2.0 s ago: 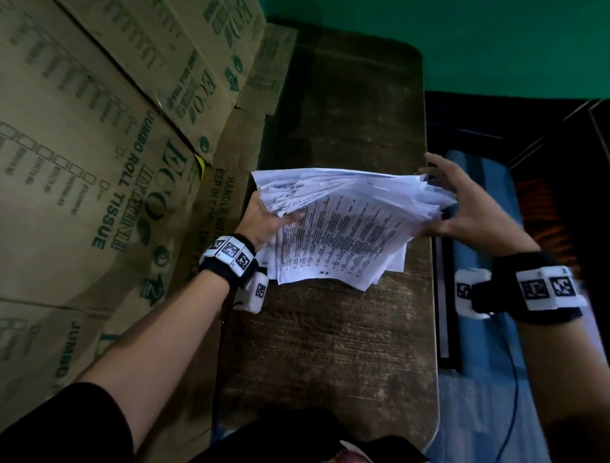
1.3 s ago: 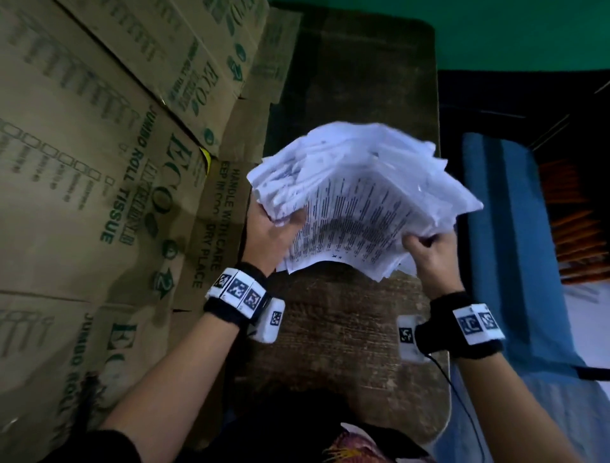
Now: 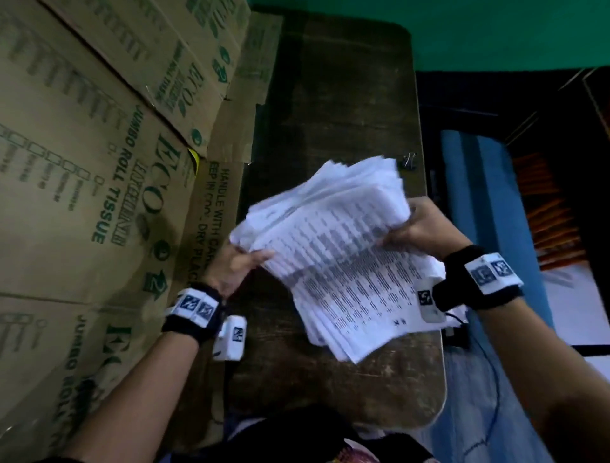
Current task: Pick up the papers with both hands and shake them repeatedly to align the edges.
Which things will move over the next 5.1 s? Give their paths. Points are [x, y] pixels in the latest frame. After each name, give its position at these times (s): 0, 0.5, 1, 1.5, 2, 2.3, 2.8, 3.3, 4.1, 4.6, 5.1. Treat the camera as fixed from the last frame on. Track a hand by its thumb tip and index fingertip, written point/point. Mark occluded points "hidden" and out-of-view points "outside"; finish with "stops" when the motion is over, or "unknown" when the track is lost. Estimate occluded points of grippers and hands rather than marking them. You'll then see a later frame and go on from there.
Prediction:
stack of printed white papers: [341, 256] [339, 305] [350, 282] [337, 293] [342, 263] [339, 255] [342, 254] [341, 249] [339, 238] [337, 244] [356, 257]
left hand: [278, 250]/[272, 221] [304, 285]/[294, 269] [301, 276]/[297, 257] [288, 290]/[276, 273] [258, 282]/[263, 267] [275, 259]/[268, 247] [269, 259]/[261, 232] [281, 250]/[264, 239] [267, 254]/[260, 233] [271, 246]/[263, 223] [276, 284]/[269, 257]
right hand: [379, 246]/[384, 230] [350, 271]/[347, 238] [409, 301]/[401, 280] [385, 292]/[386, 282] [403, 281]/[410, 258] [400, 263]/[407, 260] [409, 273]/[409, 253] [401, 272]/[402, 252] [403, 268]/[401, 245] [400, 256]/[401, 227] [396, 219]/[394, 206]

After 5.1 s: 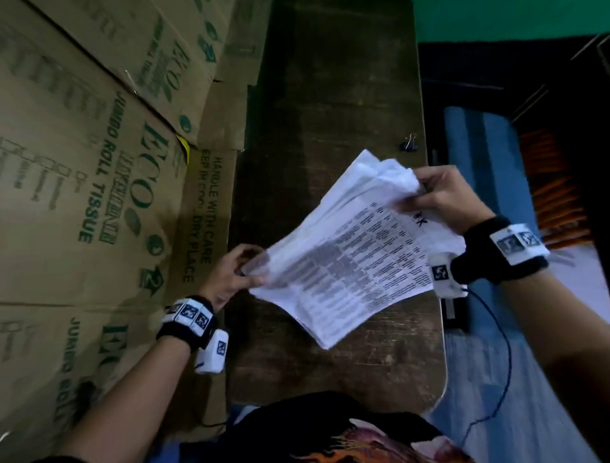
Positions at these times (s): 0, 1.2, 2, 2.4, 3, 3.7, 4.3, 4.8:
stack of printed white papers: [355, 250] [347, 222] [351, 199] [348, 207] [347, 216] [344, 231] [343, 223] [348, 222]
left hand: [272, 280]/[264, 250] [304, 211]/[295, 198] [299, 200]/[284, 181] [305, 215]/[286, 191] [305, 213]/[284, 184] [296, 250]/[285, 225] [299, 229]/[288, 213] [302, 238]/[293, 198]
right hand: [396, 210]/[393, 196] [392, 218]/[397, 215] [400, 203]/[408, 185] [395, 222]/[397, 196] [384, 233]/[405, 203] [386, 244]/[397, 205] [385, 228]/[393, 209] [390, 242]/[390, 206]

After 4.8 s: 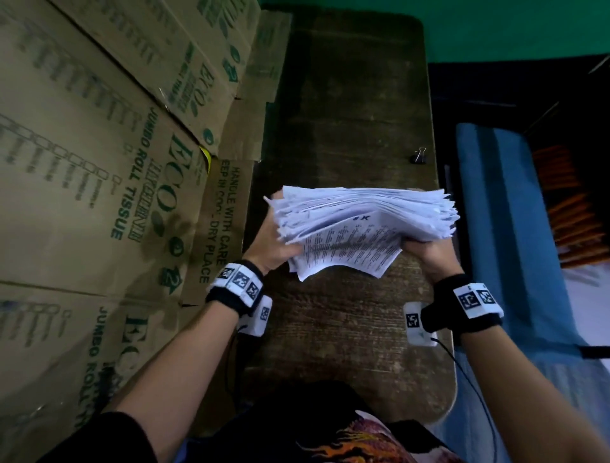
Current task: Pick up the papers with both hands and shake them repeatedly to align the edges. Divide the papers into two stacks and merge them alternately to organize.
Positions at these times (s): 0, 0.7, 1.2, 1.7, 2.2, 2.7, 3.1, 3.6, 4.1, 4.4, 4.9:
stack of printed white papers: [356, 225] [344, 285] [339, 305] [334, 315] [336, 307] [333, 301] [340, 298] [328, 286] [271, 239] [283, 216] [343, 256]
left hand: [313, 239]/[306, 202] [298, 241]/[286, 237] [288, 263]/[284, 256] [290, 268]/[291, 266] [297, 267]/[295, 257] [307, 269]/[309, 268] [307, 271]/[307, 265] [259, 234]/[251, 233] [189, 206]/[178, 190] [243, 212]/[237, 198] [330, 230]/[317, 214]
right hand: [397, 245]/[397, 211] [370, 259]/[376, 244] [379, 284]/[390, 263] [323, 254]/[302, 246] [334, 260]/[316, 253] [336, 249]/[317, 253] [332, 241]/[319, 255] [317, 241]/[311, 251] [297, 228]/[288, 219] [308, 174]/[313, 152] [408, 226]/[414, 205]

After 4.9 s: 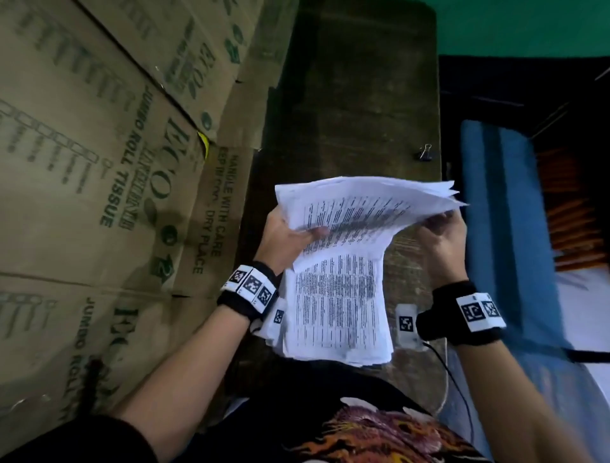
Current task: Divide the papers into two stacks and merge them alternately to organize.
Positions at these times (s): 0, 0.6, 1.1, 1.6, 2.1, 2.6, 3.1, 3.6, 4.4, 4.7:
stack of printed white papers: [343, 256] [347, 246] [336, 283] [333, 282] [335, 280] [333, 279] [332, 278] [337, 277] [333, 283] [333, 285]
left hand: [331, 228]/[318, 210] [313, 218]/[301, 198] [296, 274]/[291, 251] [306, 248]/[286, 241] [314, 254]/[300, 242] [377, 248]/[355, 225] [381, 245]/[360, 228] [372, 246]/[360, 226] stops
right hand: [412, 228]/[420, 207] [395, 215]/[394, 196] [367, 253]/[373, 237] [372, 244]/[379, 239] [386, 235]/[384, 236] [387, 231]/[387, 235] [387, 234]/[384, 235] [384, 235]/[385, 240] [378, 254]/[376, 260] [378, 254]/[373, 258]

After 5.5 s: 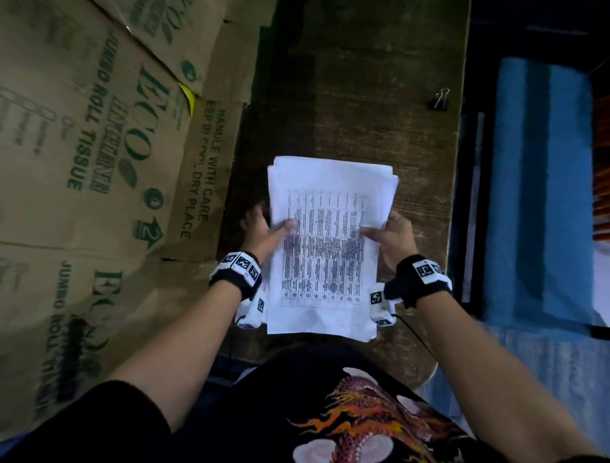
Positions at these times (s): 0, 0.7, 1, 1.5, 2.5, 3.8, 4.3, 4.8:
stack of printed white papers: [326, 246] [327, 205] [322, 208] [322, 246] [321, 251] [318, 229] [325, 168] [324, 162]
left hand: [301, 220]/[268, 206] [282, 172]/[270, 156] [275, 185]/[264, 155] [279, 236]/[284, 211] [280, 275]/[268, 269] [288, 210]/[284, 195] [271, 173]/[263, 156] [267, 176]/[268, 141]
right hand: [359, 236]/[364, 218] [386, 196]/[391, 185] [367, 201]/[370, 179] [362, 238]/[366, 222] [350, 290]/[374, 293] [348, 205]/[354, 196] [374, 186]/[375, 155] [373, 191]/[373, 150]

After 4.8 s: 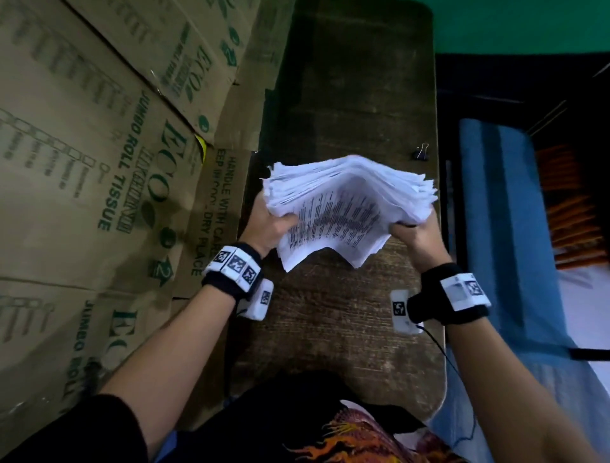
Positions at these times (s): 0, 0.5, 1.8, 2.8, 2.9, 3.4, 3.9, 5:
stack of printed white papers: [345, 204] [350, 193] [353, 174] [344, 213] [342, 220] [355, 233] [347, 238] [357, 214]
left hand: [294, 216]/[297, 186] [310, 190]/[311, 171] [290, 208]/[280, 206] [275, 214]/[258, 199] [276, 218]/[268, 207] [278, 257]/[257, 225] [330, 200]/[329, 175] [311, 210]/[304, 190]
right hand: [388, 228]/[386, 194] [405, 208]/[425, 170] [411, 212]/[422, 192] [416, 226]/[419, 216] [409, 235]/[408, 224] [399, 207]/[398, 186] [387, 221]/[381, 196] [408, 228]/[413, 199]

